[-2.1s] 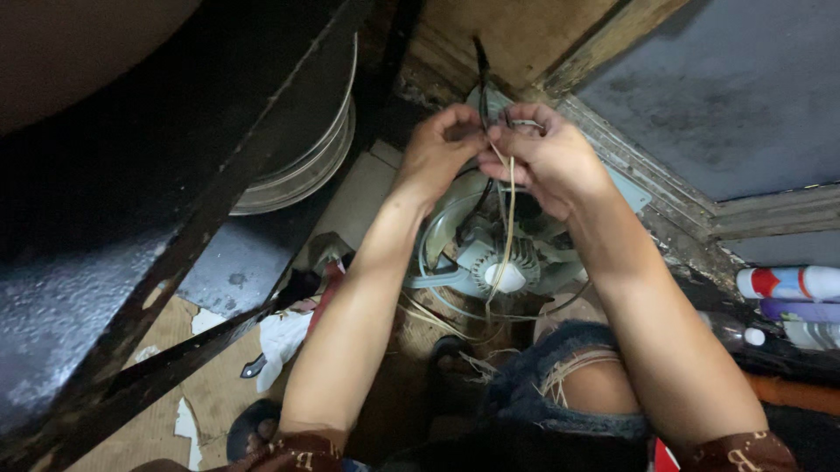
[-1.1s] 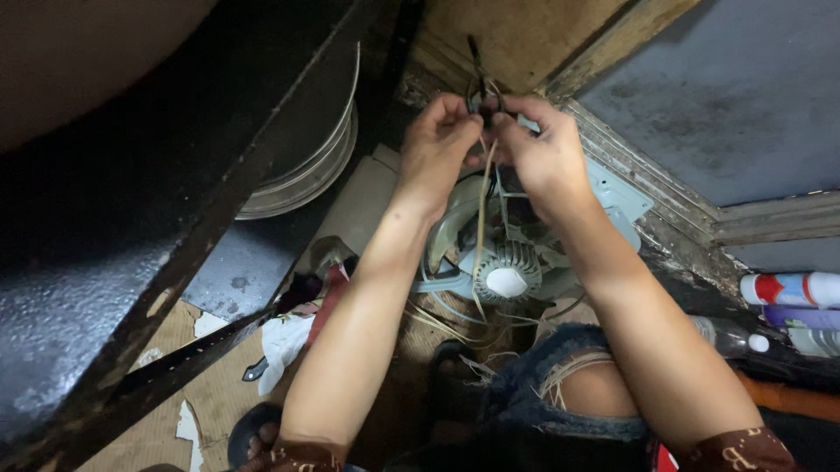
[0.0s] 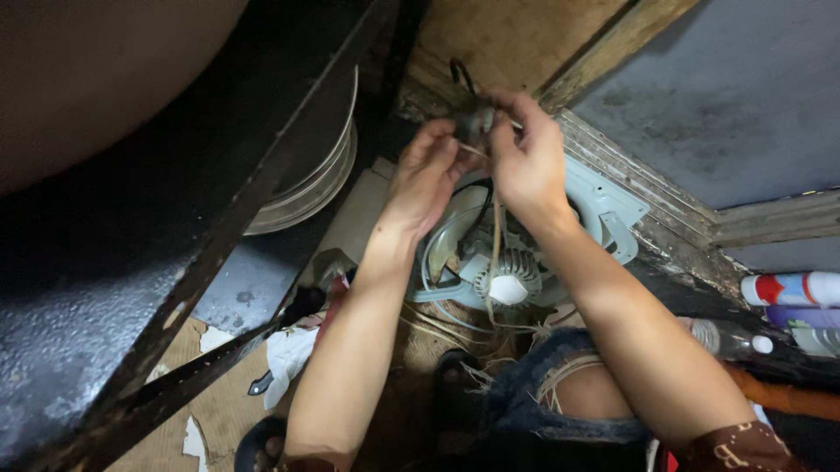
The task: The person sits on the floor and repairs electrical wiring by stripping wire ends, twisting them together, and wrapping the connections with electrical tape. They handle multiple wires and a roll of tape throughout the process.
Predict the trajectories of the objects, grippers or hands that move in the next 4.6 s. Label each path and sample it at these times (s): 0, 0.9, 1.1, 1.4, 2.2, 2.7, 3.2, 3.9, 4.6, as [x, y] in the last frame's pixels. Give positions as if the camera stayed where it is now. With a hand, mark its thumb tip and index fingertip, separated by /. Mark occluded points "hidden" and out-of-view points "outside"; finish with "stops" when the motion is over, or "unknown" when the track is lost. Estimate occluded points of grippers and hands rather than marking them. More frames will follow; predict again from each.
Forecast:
black electrical tape roll: [478, 118] [455, 158] [461, 155] [458, 160] hidden hidden [493, 112] [483, 104] [460, 175]
spliced black and beige wires: [496, 186] [490, 175] [494, 172] [496, 175] [506, 180] [509, 171] [503, 163] [494, 163] [496, 194]
left hand: [452, 140]/[459, 127] [460, 168]/[455, 180] [463, 156]/[458, 173] [456, 162]/[447, 176] [484, 153]/[485, 151] [487, 146]/[494, 141] [477, 127]/[485, 128] [497, 123]/[485, 117] [481, 178]/[464, 200]
right hand: [499, 116]/[484, 99] [471, 134]/[468, 132] [469, 129]/[469, 129] [469, 135]/[467, 132] [488, 136]/[488, 140] [499, 134]/[512, 125] [506, 122]/[514, 106] [506, 121]/[519, 93] [483, 139]/[477, 137]

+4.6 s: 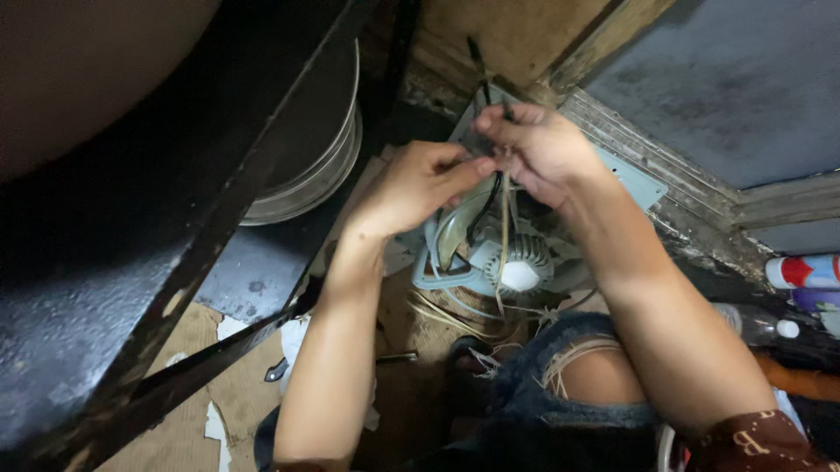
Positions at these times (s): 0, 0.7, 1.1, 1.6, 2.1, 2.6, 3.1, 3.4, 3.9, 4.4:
black electrical tape roll: [467, 160] [473, 112] [501, 99] [498, 88] [463, 104] [472, 110] [505, 96] [510, 83] [505, 94] [464, 109]
spliced black and beige wires: [505, 178] [521, 156] [516, 163] [522, 166] [522, 155] [529, 166] [518, 183] [519, 156] [523, 164] [519, 170]
left hand: [489, 162]/[472, 185] [480, 125]/[476, 108] [478, 110]/[469, 88] [496, 99]/[489, 97] [491, 108]/[476, 102] [485, 120]/[463, 117] [484, 109]/[486, 93] [487, 93]/[485, 81] [510, 110]/[500, 101] [477, 120]/[469, 100]
right hand: [491, 122]/[485, 120] [506, 115]/[509, 108] [498, 118]/[494, 111] [499, 107]/[496, 123] [507, 103]/[501, 108] [509, 99]/[511, 106] [506, 124]/[506, 122] [509, 107]/[515, 100] [516, 99]/[507, 108] [511, 103]/[507, 113]

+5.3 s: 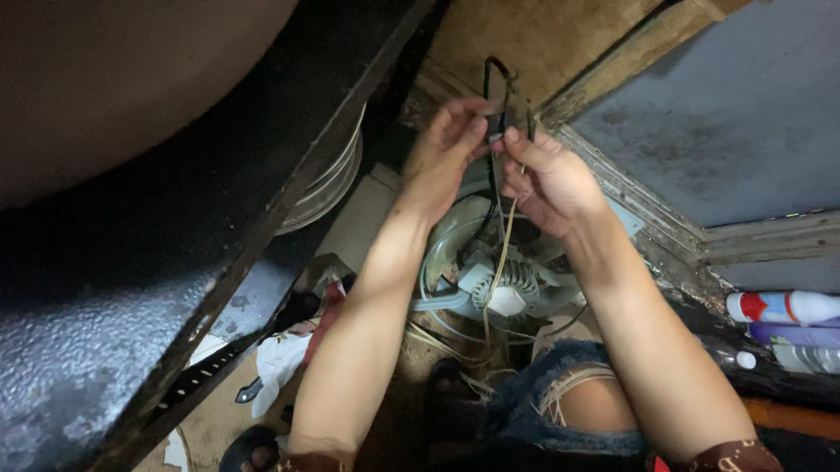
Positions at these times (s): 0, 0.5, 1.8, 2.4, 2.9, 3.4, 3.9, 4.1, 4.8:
black electrical tape roll: [493, 125] [498, 118] [480, 111] [448, 119] [491, 113] [493, 107] [485, 110] [480, 97] [499, 108]
spliced black and beige wires: [516, 194] [510, 186] [510, 188] [513, 188] [525, 171] [523, 190] [510, 176] [506, 171] [512, 163]
left hand: [480, 126]/[482, 109] [497, 116]/[489, 106] [497, 129]/[480, 116] [441, 116]/[451, 95] [489, 138]/[493, 123] [489, 119]/[482, 108] [477, 104]/[468, 93] [466, 100]/[454, 92] [476, 98]/[468, 94]
right hand: [513, 133]/[505, 145] [496, 137]/[498, 127] [501, 121]/[501, 123] [501, 123]/[497, 122] [510, 125]/[511, 122] [511, 128]/[511, 131] [506, 128]/[496, 131] [507, 118]/[518, 107] [512, 131]/[510, 94]

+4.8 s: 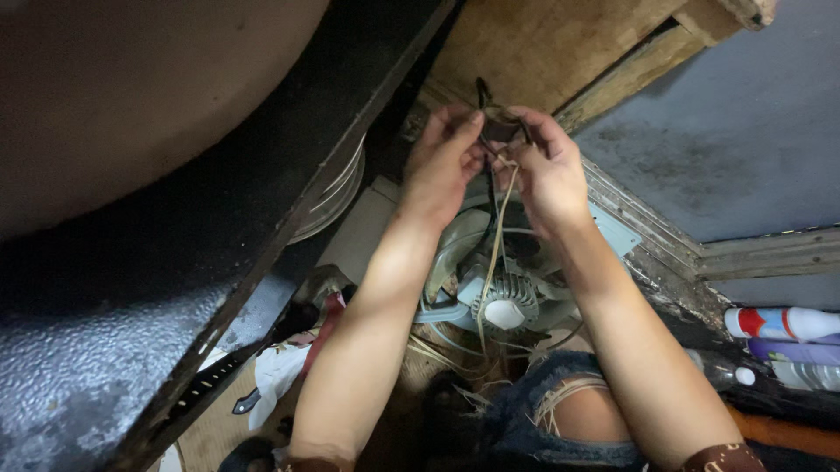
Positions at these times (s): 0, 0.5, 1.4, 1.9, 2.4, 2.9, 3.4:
black electrical tape roll: [499, 125] [507, 131] [460, 111] [478, 128] [498, 111] [497, 123] [493, 123]
spliced black and beige wires: [512, 178] [506, 197] [508, 180] [519, 203] [526, 195] [509, 202] [507, 181]
left hand: [477, 115]/[469, 111] [498, 138]/[501, 111] [474, 118]/[461, 97] [487, 138]/[479, 101] [492, 115]/[490, 106] [489, 120]/[487, 109] [477, 126]/[474, 94]
right hand: [512, 147]/[509, 112] [501, 143]/[496, 127] [512, 147]/[503, 141] [514, 121]/[511, 127] [509, 130]/[508, 134] [510, 138]/[520, 122] [516, 129]/[521, 112]

